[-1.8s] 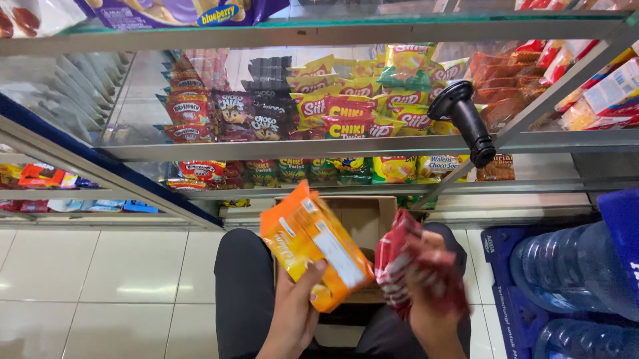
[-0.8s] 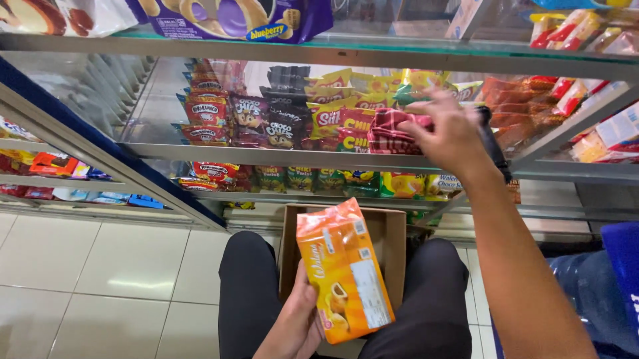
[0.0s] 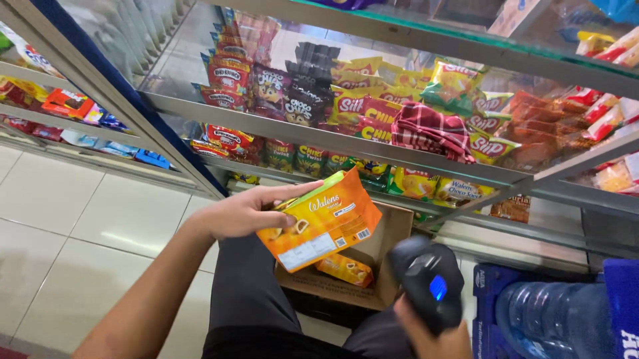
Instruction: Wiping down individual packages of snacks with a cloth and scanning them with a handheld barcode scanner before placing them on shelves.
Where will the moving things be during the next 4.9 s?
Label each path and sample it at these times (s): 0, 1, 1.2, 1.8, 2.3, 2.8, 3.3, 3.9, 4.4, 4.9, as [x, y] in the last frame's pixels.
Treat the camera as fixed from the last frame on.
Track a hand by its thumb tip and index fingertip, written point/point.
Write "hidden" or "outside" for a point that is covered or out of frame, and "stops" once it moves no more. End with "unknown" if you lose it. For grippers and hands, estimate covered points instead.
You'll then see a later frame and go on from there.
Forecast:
orange and green Walens snack pack: [319, 221] [319, 242] [318, 240] [315, 227] [380, 206] [511, 42] outside outside outside outside
black handheld barcode scanner: [429, 287] [509, 169] [502, 156] [517, 156] stops
left hand: [294, 223]/[320, 178] [296, 256]/[317, 208] [295, 262]/[308, 209] [297, 270]/[300, 194] [337, 258]/[325, 208] [399, 107]/[375, 22] [464, 39]/outside [485, 53]/outside [466, 77]/[457, 6] [443, 81]/[458, 8]
right hand: [404, 306]/[413, 278] [488, 180]/[495, 171] [496, 155]/[497, 158] [454, 197]/[449, 164] [448, 238]/[459, 175] [582, 74]/outside outside outside outside outside

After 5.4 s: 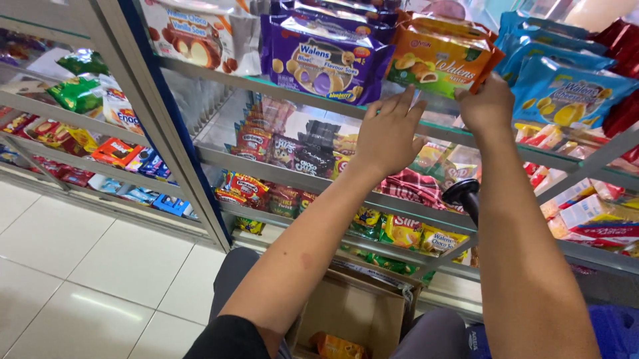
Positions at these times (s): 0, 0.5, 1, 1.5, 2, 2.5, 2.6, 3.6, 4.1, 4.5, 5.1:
left hand: [422, 141]/[421, 99] [421, 146]/[420, 102] [419, 144]/[419, 101] [423, 143]/[423, 99] [424, 139]/[425, 97] [424, 138]/[423, 97] [423, 138]/[423, 97] [426, 133]/[421, 85] [342, 268]/[349, 263] [326, 334]/[321, 327] [312, 345]/[310, 343]
right hand: [455, 91]/[467, 79] [471, 77]/[472, 73] [478, 82]/[480, 66] [475, 82]/[475, 73] [474, 87]/[473, 76] [473, 86]/[472, 76] [473, 87]/[471, 76] [468, 91]/[476, 78] [390, 244]/[383, 240] [354, 343]/[351, 348] [352, 339]/[353, 342]

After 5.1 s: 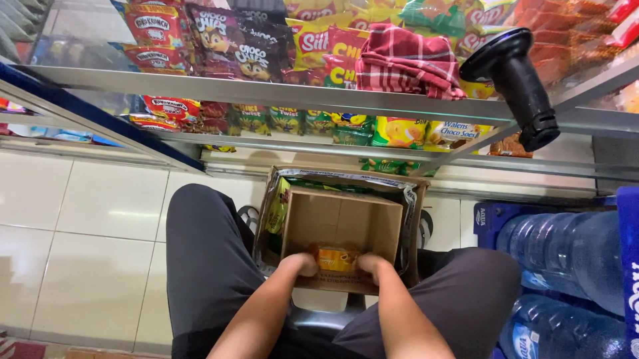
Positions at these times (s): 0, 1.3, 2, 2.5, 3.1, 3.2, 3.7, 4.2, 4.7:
orange and green Walens snack pack: [336, 260] [316, 300] [295, 277] [286, 279] [281, 285] [285, 285] [286, 273] [247, 304] [224, 300]
red plaid cloth: [407, 62] [407, 62] [407, 62] [407, 62] [407, 62] [407, 62] [407, 62] [380, 63] [410, 143]
open brown cardboard box: [339, 239] [339, 239] [339, 269] [337, 283] [313, 262] [301, 302] stops
left hand: [315, 265]/[313, 261] [245, 264]/[259, 232] [243, 262]/[268, 238] [236, 263]/[262, 237] [239, 267]/[261, 242] [243, 265]/[264, 240] [270, 324]/[295, 243] [193, 266]/[272, 230] [186, 265]/[256, 224]
right hand: [356, 257]/[358, 256] [408, 248]/[407, 242] [386, 237]/[393, 226] [400, 235]/[409, 224] [368, 222]/[376, 203] [380, 225]/[377, 209] [375, 258]/[341, 241] [369, 71]/[388, 38] [405, 150]/[428, 119]

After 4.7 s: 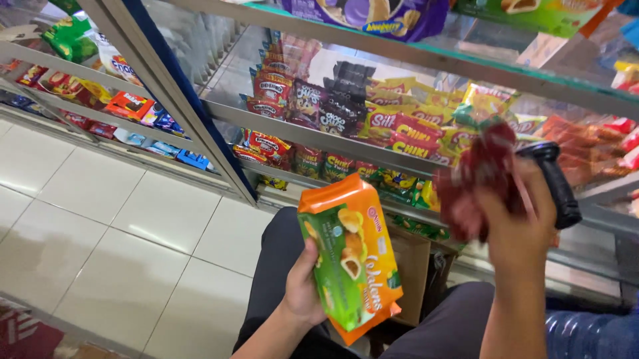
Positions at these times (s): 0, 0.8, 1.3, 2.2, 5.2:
orange and green Walens snack pack: [349, 257] [387, 262] [381, 281] [403, 313] [434, 341]
red plaid cloth: [481, 182] [414, 329] [422, 339] [471, 358] hidden
left hand: [308, 241]/[353, 227] [359, 273]/[400, 251] [362, 286]/[378, 255] [399, 320]/[395, 265] [415, 344]/[408, 288]
right hand: [472, 191]/[489, 174] outside/[395, 303] [387, 354]/[434, 294] outside/[417, 305] unknown

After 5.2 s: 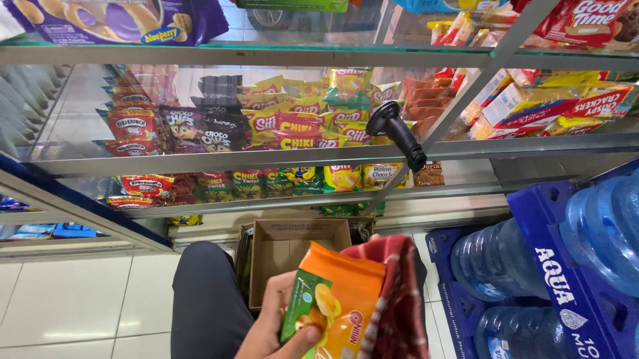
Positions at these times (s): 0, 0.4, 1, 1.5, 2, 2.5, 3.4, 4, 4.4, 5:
orange and green Walens snack pack: [332, 309] [253, 246] [308, 236] [289, 249] [287, 259] [294, 260] [290, 247] [282, 239] [287, 251] [267, 232]
red plaid cloth: hidden [317, 330] [346, 280] [307, 286] [315, 295] [347, 280] [307, 297] [324, 252] [321, 251] [320, 272]
left hand: [314, 320]/[302, 271] [219, 250]/[222, 232] [282, 226]/[281, 206] [280, 242]/[304, 221] [258, 242]/[288, 228] [253, 239]/[269, 218] [264, 237]/[266, 223] [271, 254]/[283, 220] [261, 259]/[286, 229] [241, 230]/[266, 218]

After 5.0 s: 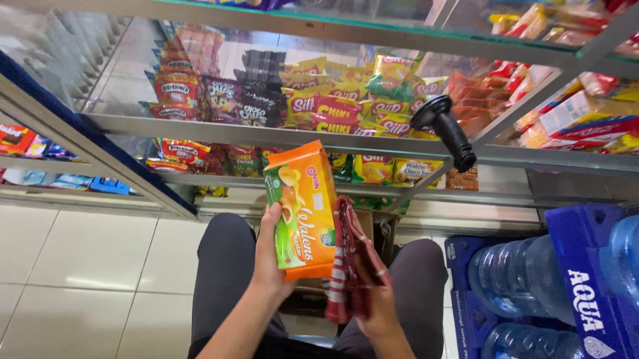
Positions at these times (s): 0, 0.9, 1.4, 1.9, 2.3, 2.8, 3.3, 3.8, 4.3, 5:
orange and green Walens snack pack: [303, 211] [330, 190] [312, 202] [338, 231] [329, 248] [342, 225] [344, 243] [330, 240] [274, 214] [294, 222]
red plaid cloth: [351, 259] [358, 229] [351, 230] [381, 214] [387, 217] [385, 219] [394, 231] [352, 239] [335, 241] [381, 94]
left hand: [278, 206]/[302, 197] [306, 183]/[291, 153] [317, 209]/[311, 184] [326, 243]/[323, 182] [319, 266]/[340, 213] [310, 218]/[316, 179] [318, 231]/[336, 207] [310, 229]/[320, 204] [249, 206]/[279, 184] [260, 205]/[307, 195]
right hand: [359, 256]/[360, 225] [365, 225]/[372, 185] [350, 226]/[357, 186] [382, 230]/[395, 200] [394, 226]/[380, 217] [390, 219]/[388, 197] [398, 227]/[404, 197] [360, 232]/[362, 198] [325, 263]/[344, 211] [379, 108]/[393, 83]

